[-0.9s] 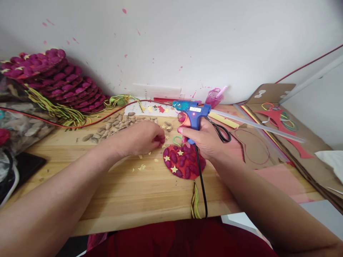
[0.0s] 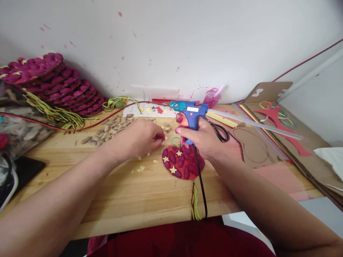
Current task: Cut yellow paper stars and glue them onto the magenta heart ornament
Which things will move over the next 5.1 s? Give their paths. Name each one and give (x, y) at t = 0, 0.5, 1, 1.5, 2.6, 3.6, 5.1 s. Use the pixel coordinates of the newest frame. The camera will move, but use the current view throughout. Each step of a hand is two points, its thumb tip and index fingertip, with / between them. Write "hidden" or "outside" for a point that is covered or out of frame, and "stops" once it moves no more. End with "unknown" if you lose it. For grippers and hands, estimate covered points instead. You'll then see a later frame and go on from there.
blue hot glue gun: (191, 114) (190, 114) (188, 115) (188, 116) (188, 116) (193, 114) (220, 173)
left hand: (161, 139)/(161, 144) (171, 133)/(171, 134) (174, 128)/(173, 133) (173, 132)/(172, 137) (171, 130)/(170, 135) (175, 127)/(171, 136) unknown
right hand: (175, 129)/(180, 124) (174, 131)/(180, 124) (173, 133)/(179, 125) (174, 131)/(177, 124) (175, 132)/(178, 125) (176, 130)/(180, 122) (210, 183)/(200, 175)

